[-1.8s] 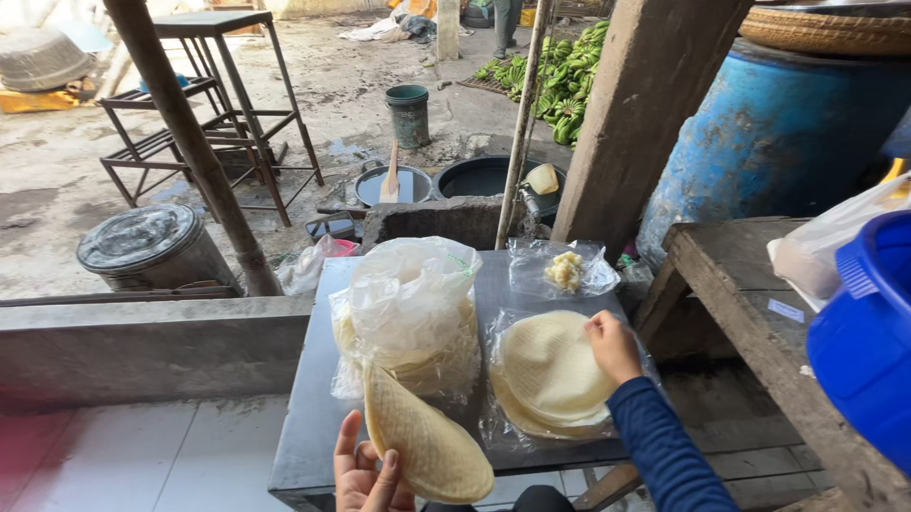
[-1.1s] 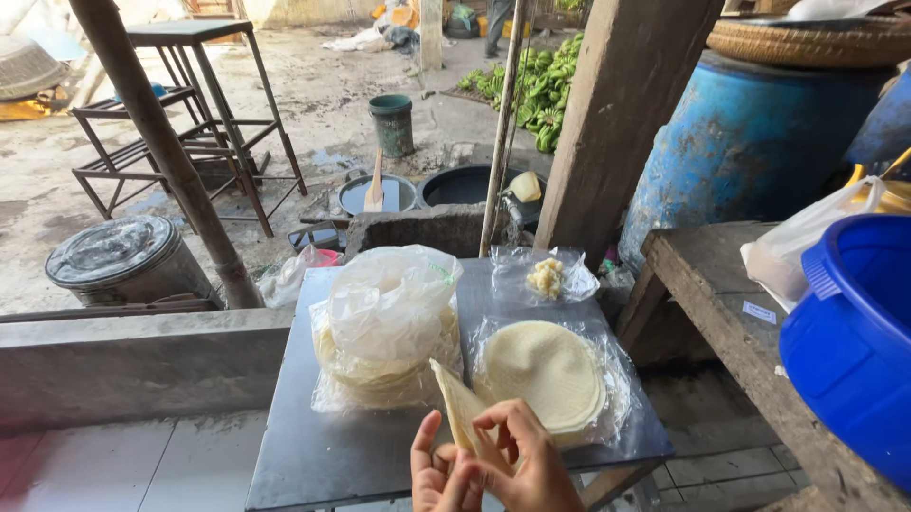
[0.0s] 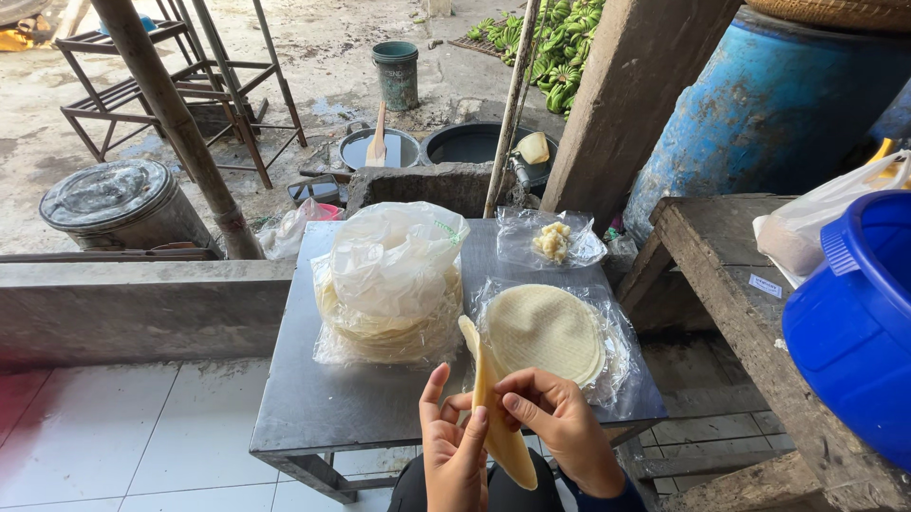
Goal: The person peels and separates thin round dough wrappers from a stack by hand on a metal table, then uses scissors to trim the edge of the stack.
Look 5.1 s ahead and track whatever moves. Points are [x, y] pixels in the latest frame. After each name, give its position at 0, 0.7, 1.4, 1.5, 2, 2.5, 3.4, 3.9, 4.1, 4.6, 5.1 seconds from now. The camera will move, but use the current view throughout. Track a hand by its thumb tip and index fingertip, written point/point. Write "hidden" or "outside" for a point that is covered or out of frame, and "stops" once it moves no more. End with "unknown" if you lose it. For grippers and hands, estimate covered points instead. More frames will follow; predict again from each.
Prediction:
small stack of round dough wrappers: [494, 405] [492, 393] [490, 388] [493, 387] [489, 382] [490, 386] [493, 382] [495, 387] [510, 399] [497, 414] [390, 400]
thin round dough wrapper: hidden hidden hidden hidden hidden hidden hidden [522, 383] [532, 387] [518, 387] [657, 349]
left hand: [483, 411]/[442, 370] [475, 407]/[446, 366] [481, 412]/[444, 372] [483, 411]/[444, 370] [483, 411]/[445, 371] [480, 412]/[445, 372] [492, 402]/[441, 369] [480, 402]/[433, 371] [493, 407]/[453, 367] [484, 397]/[471, 361] [335, 404]/[342, 381]
right hand: [510, 398]/[497, 390] [498, 411]/[498, 391] [505, 407]/[504, 402] [508, 407]/[506, 403] [494, 430]/[504, 417] [511, 406]/[514, 406] [527, 399]/[524, 398] [534, 381]/[531, 382] [543, 373]/[529, 365] [508, 392]/[525, 376] [707, 303]/[699, 301]

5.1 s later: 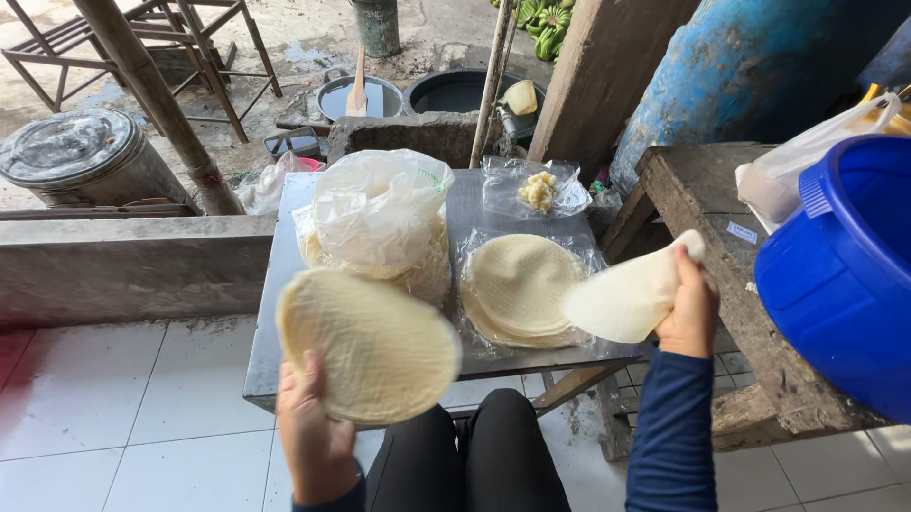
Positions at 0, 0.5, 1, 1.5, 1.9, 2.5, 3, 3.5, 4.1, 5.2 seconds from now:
small stack of round dough wrappers: [367, 347] [374, 343] [388, 342] [391, 351] [370, 346] [373, 352] [373, 354] [369, 346] stops
thin round dough wrapper: [629, 294] [534, 258] [515, 278] [558, 197] [513, 259] [522, 276] [518, 283] [509, 274] [530, 239] [497, 282]
left hand: [312, 351]/[318, 330] [324, 352]/[327, 326] [342, 347]/[341, 317] [340, 351]/[341, 321] [327, 356]/[320, 329] [327, 358]/[323, 330] [325, 356]/[324, 326] [317, 351]/[323, 325] [316, 354]/[323, 327] [317, 357]/[325, 335]
right hand: [679, 248]/[671, 247] [576, 217]/[566, 208] [545, 246]/[546, 247] [548, 206]/[551, 199] [495, 281]/[494, 272] [474, 322]/[488, 295] [490, 298]/[492, 298] [511, 273]/[508, 274] [565, 172]/[557, 167] [473, 277]/[461, 264]

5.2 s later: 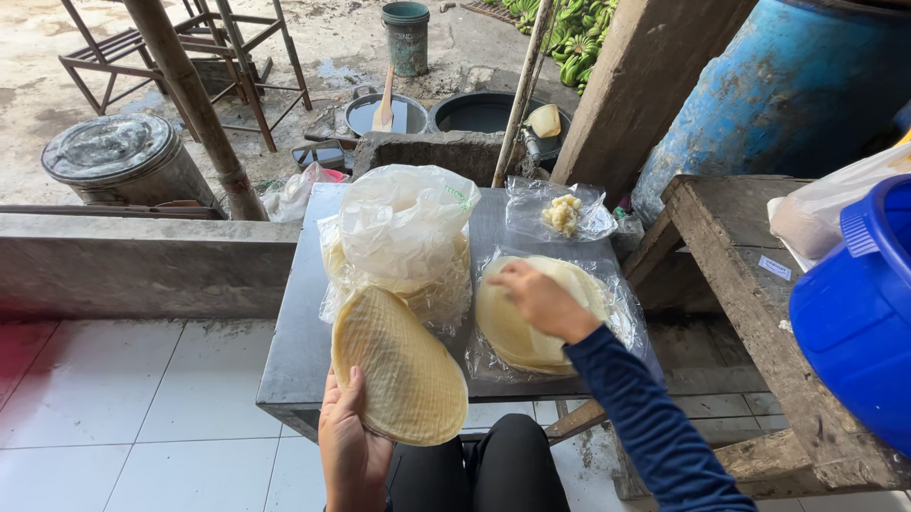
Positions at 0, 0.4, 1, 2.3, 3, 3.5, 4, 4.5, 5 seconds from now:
small stack of round dough wrappers: [399, 367] [401, 368] [398, 368] [403, 371] [400, 371] [404, 371] [420, 372] [418, 367] [427, 367]
thin round dough wrapper: [530, 306] [534, 303] [526, 299] [537, 314] [564, 288] [569, 264] [551, 319] [541, 269] [556, 314]
left hand: [350, 372]/[358, 350] [354, 369]/[360, 345] [353, 370]/[359, 342] [357, 376]/[361, 349] [352, 374]/[357, 349] [360, 375]/[362, 349] [378, 374]/[381, 347] [378, 372]/[382, 345] [387, 368]/[389, 343]
right hand: [506, 299]/[493, 285] [500, 301]/[496, 287] [551, 244]/[556, 244] [570, 295]/[589, 291] [591, 223]/[583, 223] [614, 228]/[607, 220] [585, 270]/[581, 268] [578, 219]/[571, 207] [596, 279]/[597, 270]

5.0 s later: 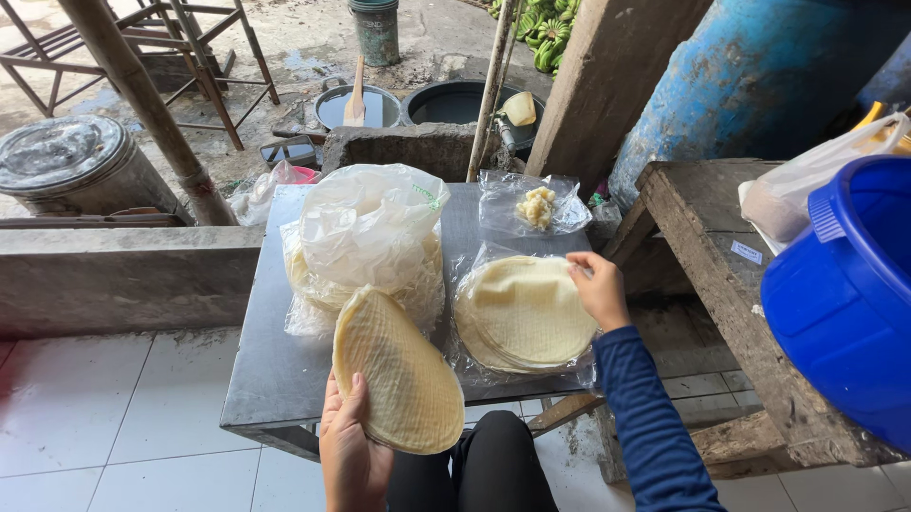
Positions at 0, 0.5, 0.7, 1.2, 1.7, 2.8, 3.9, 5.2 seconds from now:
small stack of round dough wrappers: [397, 373] [411, 363] [431, 359] [467, 360] [473, 368] [388, 377] [448, 357] [473, 378]
thin round dough wrapper: hidden hidden hidden hidden [502, 359] [579, 255] [532, 304] [532, 304]
left hand: [354, 377]/[356, 350] [382, 368]/[378, 333] [404, 370]/[402, 335] [450, 381]/[441, 345] [443, 387]/[429, 349] [318, 399]/[306, 362] [437, 384]/[429, 353] [466, 398]/[444, 362]
right hand: [571, 269]/[572, 260] [491, 349]/[497, 326] [436, 415]/[445, 379] [457, 399]/[481, 379] [532, 350]/[520, 346] [535, 263]/[534, 258] [444, 399]/[463, 368] [493, 388]/[490, 385]

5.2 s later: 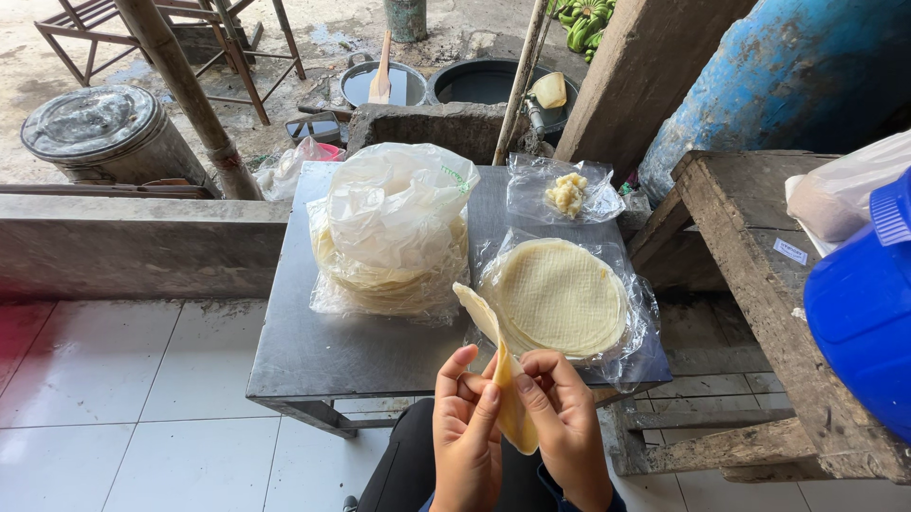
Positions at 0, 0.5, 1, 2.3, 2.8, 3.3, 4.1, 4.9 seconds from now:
small stack of round dough wrappers: [503, 370] [507, 385] [495, 405] [419, 373] [472, 374] [463, 342] [452, 376] [387, 382]
thin round dough wrapper: hidden [530, 387] [548, 396] [553, 292] [553, 292] [553, 292] [553, 292] hidden
thin round dough wrapper: hidden hidden hidden hidden hidden hidden [544, 363] [573, 283]
left hand: [494, 389]/[472, 351] [470, 390]/[463, 351] [462, 393]/[472, 367] [378, 386]/[384, 351] [427, 374]/[445, 340] [483, 390]/[452, 345] [396, 369]/[374, 339] [331, 377]/[313, 350]
right hand: [522, 381]/[519, 377] [549, 352]/[524, 338] [560, 350]/[546, 352] [503, 312]/[505, 297] [457, 388]/[478, 335] [492, 388]/[491, 381] [593, 329]/[572, 333] [530, 275]/[530, 269]

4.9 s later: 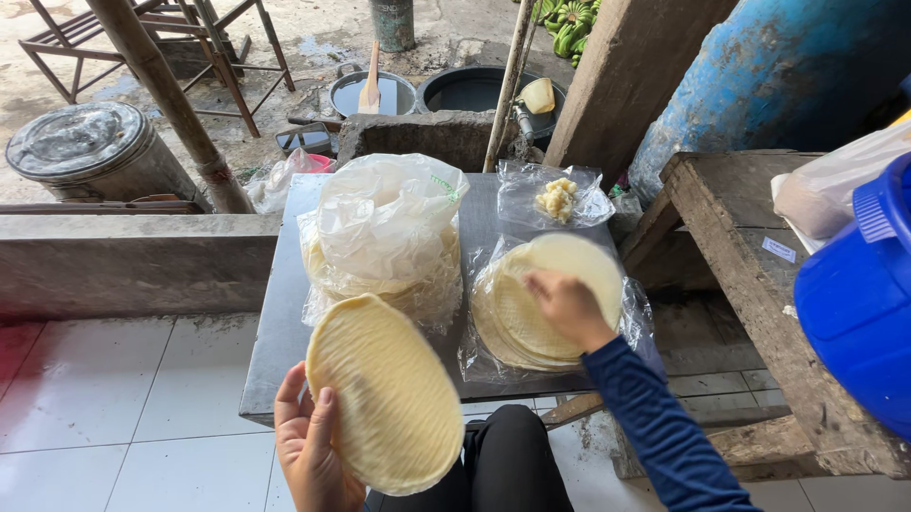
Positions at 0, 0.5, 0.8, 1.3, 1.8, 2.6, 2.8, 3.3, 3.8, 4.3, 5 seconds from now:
small stack of round dough wrappers: [383, 395] [428, 387] [472, 384] [481, 378] [491, 380] [493, 382] [494, 383] [499, 383] [505, 384] [507, 390] [487, 420]
thin round dough wrapper: [567, 289] [552, 302] stops
left hand: [326, 393]/[307, 365] [401, 390]/[380, 358] [451, 399]/[436, 360] [480, 407]/[449, 359] [482, 407]/[466, 358] [488, 414]/[472, 364] [489, 413]/[474, 368] [497, 412]/[476, 367] [508, 416]/[490, 374] [507, 417]/[482, 370] [447, 392]/[457, 357]
right hand: [524, 282]/[523, 275] [489, 351]/[487, 332] [465, 431]/[476, 381] [489, 419]/[493, 394] [499, 441]/[507, 394] [490, 452]/[506, 401] [499, 444]/[506, 401] [500, 445]/[512, 407] [515, 439]/[523, 410] [526, 409]/[520, 413] [532, 370]/[499, 370]

